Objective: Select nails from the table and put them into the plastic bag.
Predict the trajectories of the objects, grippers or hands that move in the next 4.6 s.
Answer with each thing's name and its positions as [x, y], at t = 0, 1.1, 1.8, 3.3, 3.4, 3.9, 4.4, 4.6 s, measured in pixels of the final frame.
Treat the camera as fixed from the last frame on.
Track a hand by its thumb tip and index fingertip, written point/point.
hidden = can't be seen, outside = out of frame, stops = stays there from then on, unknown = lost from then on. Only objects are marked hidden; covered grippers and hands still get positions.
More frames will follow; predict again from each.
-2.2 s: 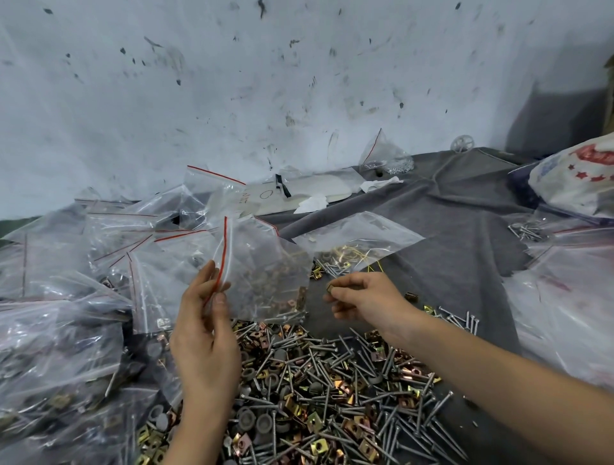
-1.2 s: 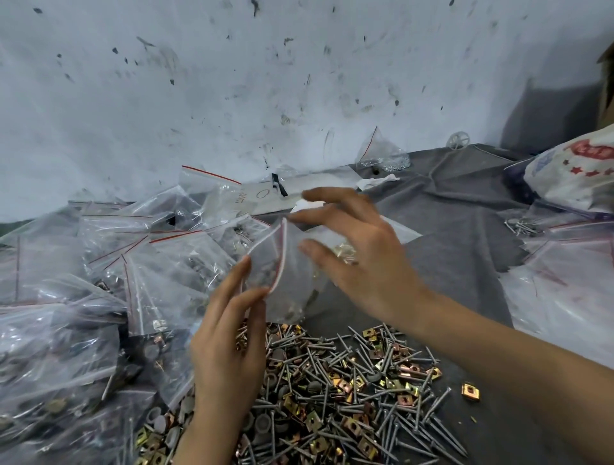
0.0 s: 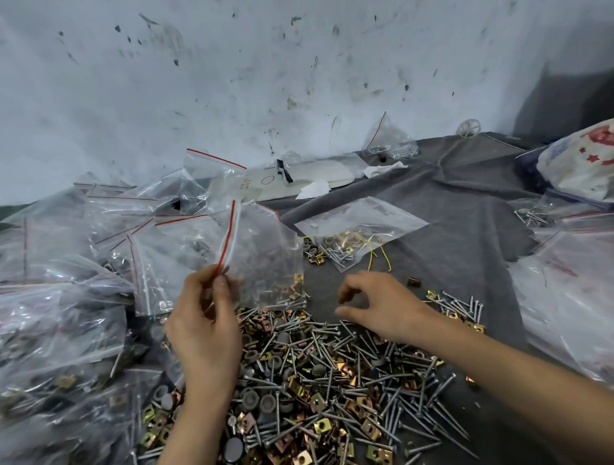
clear zip bag with red seal, holding nails and hardware: [262, 255] [257, 257] [270, 255] [301, 257] [311, 249] [343, 215] [367, 313] [371, 314]
left hand: [217, 277]/[221, 266] [227, 278]/[227, 268] [247, 277]/[252, 269] [269, 233]/[277, 225] [276, 228]/[283, 219] [289, 219]/[297, 189] [241, 340]/[245, 339] [247, 342]/[247, 326]
right hand: [329, 309]/[337, 300] [284, 296]/[286, 296] [289, 238]/[287, 228] [274, 192]/[275, 188] [304, 188]/[304, 193] [364, 214]/[354, 190] [378, 337]/[372, 324] [386, 337]/[374, 323]

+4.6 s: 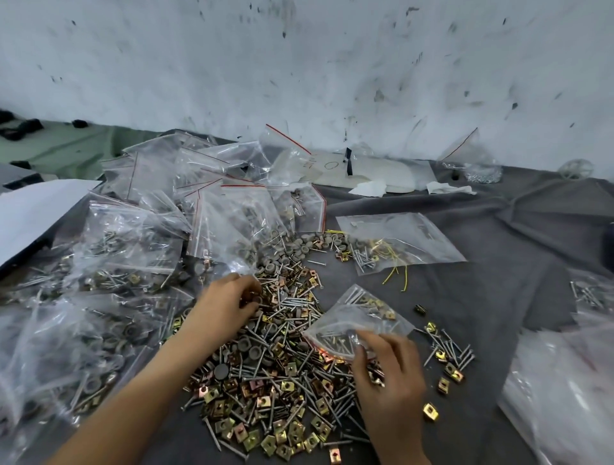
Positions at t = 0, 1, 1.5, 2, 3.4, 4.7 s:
left hand: [258, 302]/[262, 291] [345, 343]/[345, 335] [281, 326]/[288, 308] [283, 324]/[288, 313] [283, 321]/[290, 307] [301, 309]/[307, 303]
right hand: [361, 345]/[357, 330] [351, 349]/[359, 316] [345, 352]/[347, 325] [349, 353]/[342, 342] [345, 355]/[342, 361] [348, 353]/[344, 358]

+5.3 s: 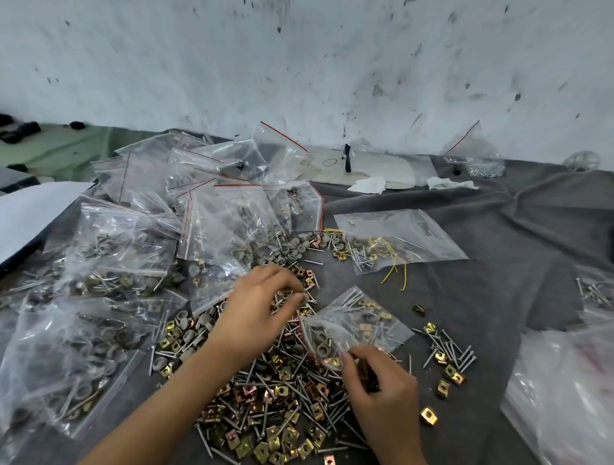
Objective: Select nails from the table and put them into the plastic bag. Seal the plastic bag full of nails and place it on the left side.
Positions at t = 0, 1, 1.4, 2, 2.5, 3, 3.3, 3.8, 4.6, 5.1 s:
clear zip bag with red seal, holding nails and hardware: [355, 325] [385, 302] [374, 296] [371, 325] [373, 324] [379, 338] [376, 327] [372, 354] [241, 194] [241, 194]
left hand: [306, 295]/[307, 292] [334, 229]/[361, 186] [355, 260]/[384, 197] [371, 289]/[364, 296] [363, 286]/[357, 290] [346, 274]/[333, 283] [335, 273]/[320, 285] [364, 300]/[352, 309] unknown
right hand: [344, 355]/[342, 358] [436, 235]/[452, 211] [398, 279]/[395, 265] [372, 295]/[374, 292] [372, 301]/[406, 311] [402, 297]/[418, 324] [416, 289]/[451, 320] [391, 309]/[423, 332] unknown

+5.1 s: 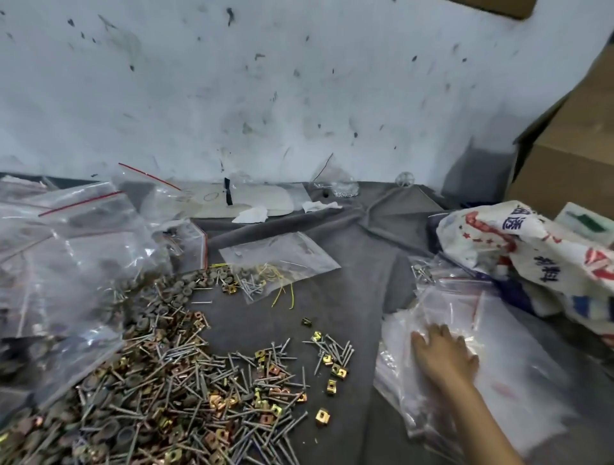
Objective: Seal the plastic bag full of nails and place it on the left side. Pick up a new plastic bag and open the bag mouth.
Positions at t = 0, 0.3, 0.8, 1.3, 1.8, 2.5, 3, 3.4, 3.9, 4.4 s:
small clear zip bag: hidden hidden [233, 339] [256, 357] [249, 370] [176, 341] [181, 339] [164, 336] stops

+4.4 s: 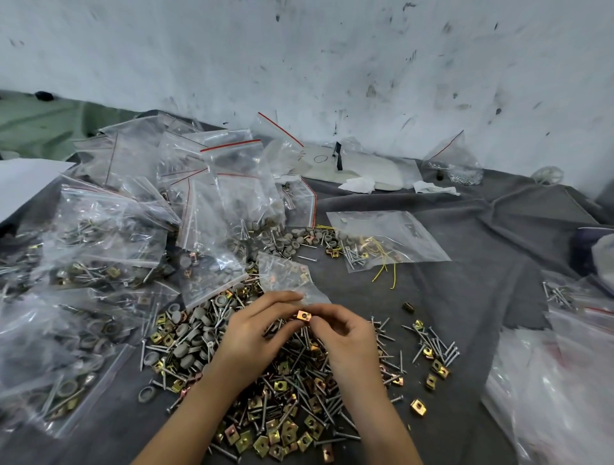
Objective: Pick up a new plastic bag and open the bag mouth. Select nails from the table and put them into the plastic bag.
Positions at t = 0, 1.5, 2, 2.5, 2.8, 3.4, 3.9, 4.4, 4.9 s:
small clear zip bag: [290, 283] [287, 285] [286, 288] [288, 291] [286, 291] [288, 293] [288, 292] [290, 294] [296, 300]
small brass square clip nut: [304, 315] [301, 323] [296, 323] [291, 328] [286, 318] [286, 321] [291, 318] [287, 315] hidden
left hand: [303, 319]/[306, 303] [296, 323]/[300, 323] [294, 319]/[293, 322] [288, 323]/[282, 327] [276, 311]/[275, 325] [280, 310]/[275, 330] [288, 311]/[280, 327] [285, 308]/[278, 326] [281, 312]/[290, 323]
right hand: [307, 318]/[300, 308] [303, 329]/[298, 319] [299, 326]/[294, 321] [293, 336]/[286, 326] [289, 321]/[283, 328] [282, 323]/[286, 324] [284, 319]/[293, 337] [281, 315]/[293, 340] [276, 322]/[275, 302]

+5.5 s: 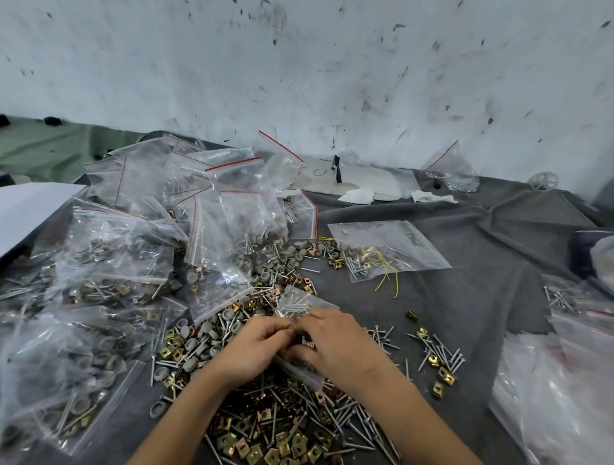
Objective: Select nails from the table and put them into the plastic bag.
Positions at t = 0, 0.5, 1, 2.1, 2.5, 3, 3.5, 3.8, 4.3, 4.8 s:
small clear zip bag: [302, 312] [300, 313] [307, 341] [315, 366] [317, 344] [315, 356] [313, 351] [304, 326] [326, 335] [326, 340]
small brass square clip nut: hidden hidden hidden [319, 329] [319, 324] [320, 328] [320, 333] [288, 307] [315, 310] [312, 311]
left hand: [296, 329]/[289, 351] [290, 329]/[281, 347] [316, 321]/[310, 339] [321, 337]/[314, 353] [318, 308]/[311, 338] [321, 315]/[330, 351] [318, 314]/[314, 346] [288, 292]/[290, 324] [308, 306]/[319, 323] [308, 312]/[317, 328]
right hand: [283, 337]/[291, 320] [282, 336]/[283, 324] [307, 329]/[303, 305] [316, 337]/[309, 331] [322, 330]/[316, 325] [314, 343]/[317, 332] [315, 341]/[326, 336] [342, 328]/[359, 335] [353, 336]/[355, 338] [356, 346]/[361, 334]

